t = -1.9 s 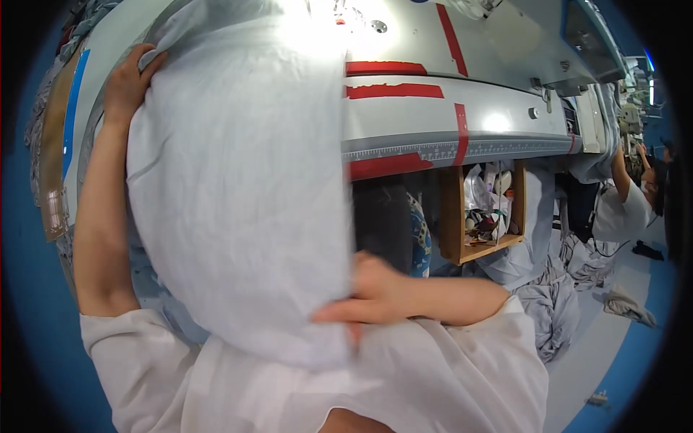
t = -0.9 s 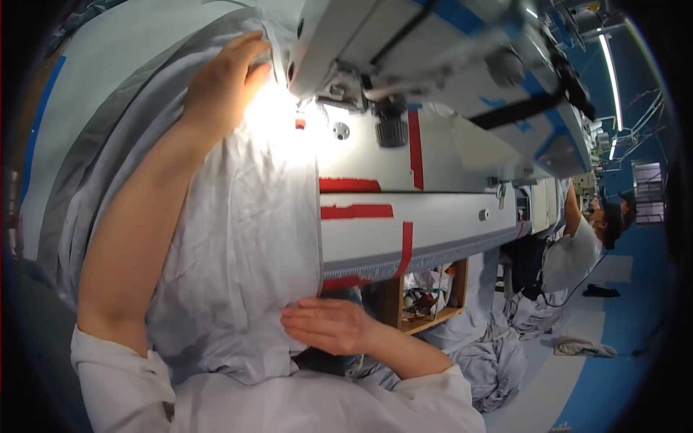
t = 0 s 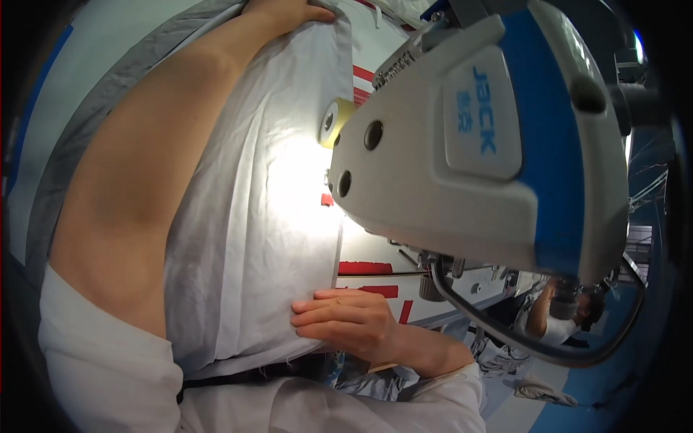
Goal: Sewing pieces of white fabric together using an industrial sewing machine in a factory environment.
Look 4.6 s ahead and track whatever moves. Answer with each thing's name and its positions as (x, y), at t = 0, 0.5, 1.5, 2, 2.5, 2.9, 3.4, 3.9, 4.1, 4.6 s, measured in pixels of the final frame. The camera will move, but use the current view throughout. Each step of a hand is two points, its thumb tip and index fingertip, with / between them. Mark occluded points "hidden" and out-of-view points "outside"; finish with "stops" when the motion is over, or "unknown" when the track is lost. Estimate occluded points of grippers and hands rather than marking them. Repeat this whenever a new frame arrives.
large pale gray-white fabric: (254, 206) (245, 201) (218, 330) (196, 281) (202, 283) (224, 287) (263, 239) (269, 206) (266, 194) (243, 191)
left hand: (333, 18)/(314, 4) (291, 46)/(278, 6) (171, 206)/(171, 158) (300, 364)/(288, 372) (303, 365)/(291, 373) (320, 381)/(312, 379) (334, 98)/(318, 80) (347, 38)/(327, 31) (343, 20)/(324, 13) (299, 59)/(285, 17)
right hand: (311, 335)/(304, 328) (332, 286)/(326, 277) outside/(257, 432) (266, 396)/(269, 394) (277, 394)/(285, 396) (327, 368)/(326, 360) (327, 368)/(318, 363) (341, 349)/(331, 348) (345, 333)/(336, 329) (349, 296)/(340, 290)

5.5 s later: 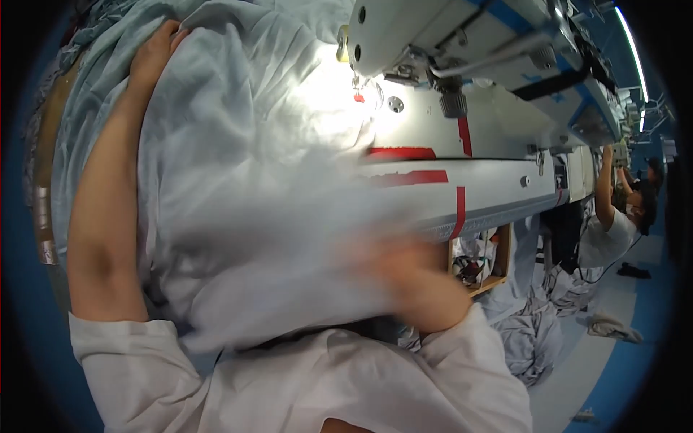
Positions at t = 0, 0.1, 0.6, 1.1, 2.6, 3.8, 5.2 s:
large pale gray-white fabric: (238, 179) (275, 201) (238, 181) (215, 199) (235, 202) (276, 116) (181, 169)
left hand: (183, 29)/(174, 30) (163, 44)/(156, 37) (228, 228)/(210, 171) (261, 302)/(259, 278) (347, 332)/(336, 331) outside (131, 41)/(125, 33)
right hand: (245, 342)/(223, 307) (286, 354)/(258, 321) (307, 359)/(298, 348) (305, 351)/(305, 346) (372, 285)/(362, 274) (370, 251)/(358, 244) (254, 297)/(230, 234)

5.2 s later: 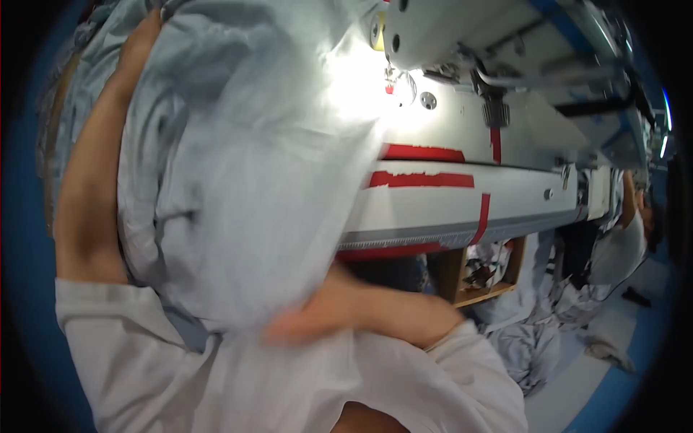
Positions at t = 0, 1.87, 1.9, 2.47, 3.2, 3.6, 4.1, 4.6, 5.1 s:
large pale gray-white fabric: (233, 157) (280, 192) (283, 193) (293, 197) (287, 149) (333, 134) (336, 103) (314, 109) (242, 134)
left hand: (178, 21)/(171, 13) (371, 316)/(355, 316) (374, 313)/(358, 313) (307, 284)/(307, 279) (393, 155)/(385, 147) (368, 21)/(343, 7) outside outside (125, 141)/(112, 113)
right hand: (310, 295)/(285, 230) (377, 278)/(365, 275) (373, 284)/(363, 283) (366, 322)/(366, 325) (387, 295)/(377, 289) (390, 286)/(382, 281) (407, 245)/(397, 240) (410, 200)/(401, 201) (413, 188)/(392, 180)

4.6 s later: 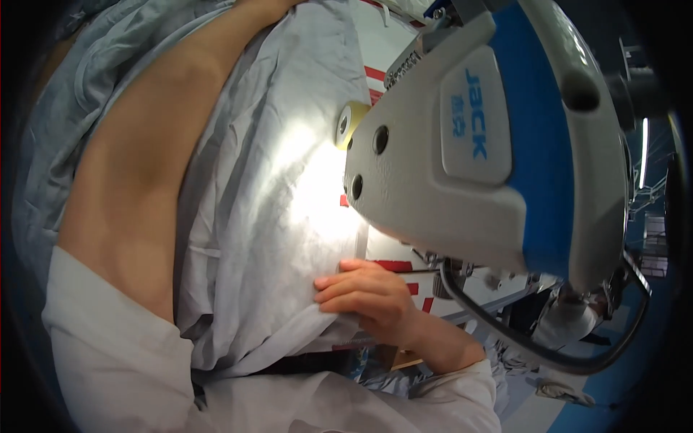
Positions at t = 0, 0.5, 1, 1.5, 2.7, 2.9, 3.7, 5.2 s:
large pale gray-white fabric: (249, 189) (170, 207) (178, 219) (186, 239) (203, 268) (209, 264) (256, 190) (169, 245)
left hand: outside (70, 167)/(63, 130) (104, 133)/(98, 88) (53, 232)/(41, 183) (296, 386)/(283, 387) (316, 381)/(311, 373) unknown
right hand: (342, 305)/(330, 307) (343, 302)/(319, 298) (170, 374)/(156, 316) (253, 376)/(220, 377) (300, 400)/(297, 386) (311, 376)/(300, 370) (327, 362)/(314, 358) (218, 393)/(209, 383)

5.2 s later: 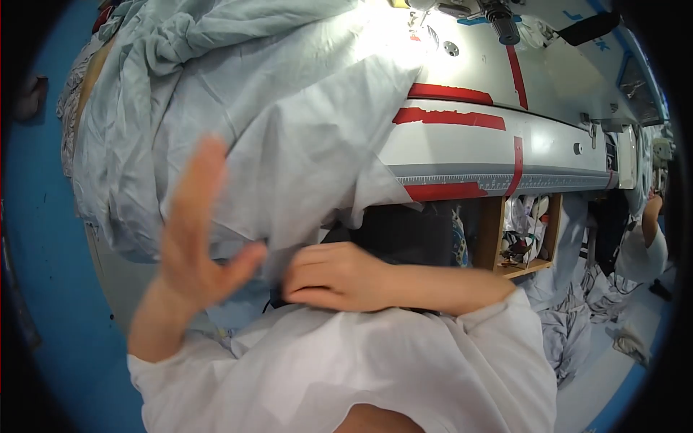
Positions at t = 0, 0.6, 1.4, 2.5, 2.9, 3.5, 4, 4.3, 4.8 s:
large pale gray-white fabric: (244, 124) (215, 211) (245, 212) (309, 185) (301, 162) (330, 127) (328, 91) (342, 72) (343, 82)
left hand: (254, 216)/(218, 139) (215, 284)/(183, 211) (227, 183)/(213, 137) (354, 300)/(344, 300) (407, 287)/(396, 284) (362, 6)/outside outside outside outside
right hand: (303, 288)/(294, 279) (276, 272)/(259, 228) (358, 344)/(360, 335) (386, 321)/(380, 315) (395, 315)/(396, 309) (414, 257)/(404, 253) (424, 239)/(412, 236) (432, 209)/(420, 205) (430, 165)/(419, 160)

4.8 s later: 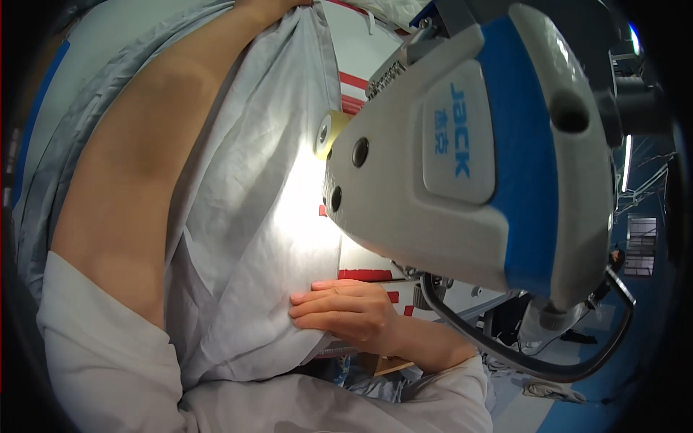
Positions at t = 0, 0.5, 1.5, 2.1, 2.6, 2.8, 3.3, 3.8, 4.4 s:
large pale gray-white fabric: (244, 206) (202, 226) (174, 276) (180, 287) (191, 284) (191, 280) (196, 294) (198, 295) (195, 267)
left hand: (309, 1)/outside (267, 36)/(269, 25) (268, 376)/(254, 375) (261, 375)/(259, 372) (264, 368)/(265, 365) (255, 370)/(255, 366) (276, 365)/(268, 361) (231, 376)/(227, 370) (300, 382)/(284, 381)
right hand: (310, 327)/(299, 322) (331, 281)/(314, 280) (247, 393)/(254, 386) (271, 354)/(260, 329) (276, 348)/(263, 330) (272, 346)/(261, 343) (277, 368)/(265, 362) (272, 360)/(269, 357) (297, 391)/(296, 386)

